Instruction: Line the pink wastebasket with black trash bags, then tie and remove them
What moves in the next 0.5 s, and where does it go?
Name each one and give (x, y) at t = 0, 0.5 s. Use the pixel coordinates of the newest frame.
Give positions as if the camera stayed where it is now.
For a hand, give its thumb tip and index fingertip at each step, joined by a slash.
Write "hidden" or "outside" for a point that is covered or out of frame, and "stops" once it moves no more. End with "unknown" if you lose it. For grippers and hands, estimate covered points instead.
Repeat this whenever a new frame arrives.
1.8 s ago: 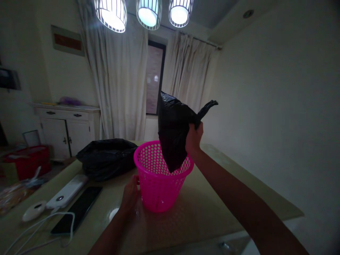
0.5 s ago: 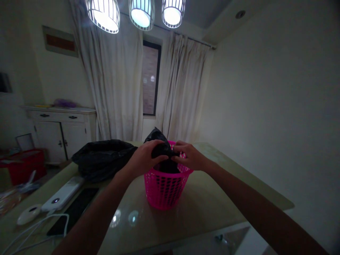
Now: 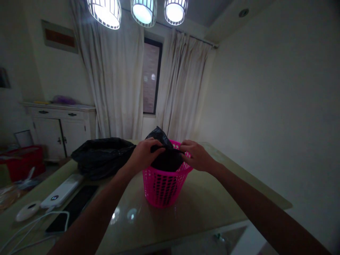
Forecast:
right hand: (179, 154)/(181, 157) (181, 149)/(179, 150)

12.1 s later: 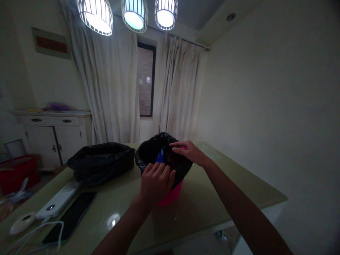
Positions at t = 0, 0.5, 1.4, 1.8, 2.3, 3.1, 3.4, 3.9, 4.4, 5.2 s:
black trash bag: (164, 156) (158, 154) (163, 161) (165, 144) (175, 151) (167, 156) (166, 153) (165, 148) (157, 149) (158, 156)
left hand: (173, 169)/(168, 175) (170, 166)/(164, 173) (196, 176)/(182, 178) (183, 184)/(181, 168) (149, 154)/(156, 150) (160, 153)/(152, 133) (145, 132)/(151, 137) (133, 132)/(137, 134) (134, 131)/(137, 134) (154, 139)/(152, 129)
right hand: (172, 149)/(168, 145) (171, 139)/(169, 134) (157, 138)/(158, 134) (178, 110)/(176, 102) (206, 127)/(204, 124) (153, 151)/(158, 150) (185, 145)/(179, 138) (197, 120)/(196, 112) (183, 119)/(178, 124) (146, 136)/(148, 127)

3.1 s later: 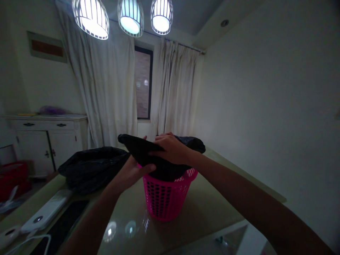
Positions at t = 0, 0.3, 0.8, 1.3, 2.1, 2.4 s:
black trash bag: (164, 160) (162, 158) (161, 152) (153, 153) (153, 161) (150, 161)
left hand: (155, 158)/(148, 137) (140, 136)/(146, 141) (128, 135)/(132, 138) (129, 135)/(132, 138) (149, 143)/(147, 132) (144, 140)/(146, 145)
right hand: (149, 155)/(154, 154) (182, 148)/(176, 141) (193, 122)/(192, 115) (180, 122)/(174, 126) (141, 140)/(143, 131) (138, 157)/(139, 133)

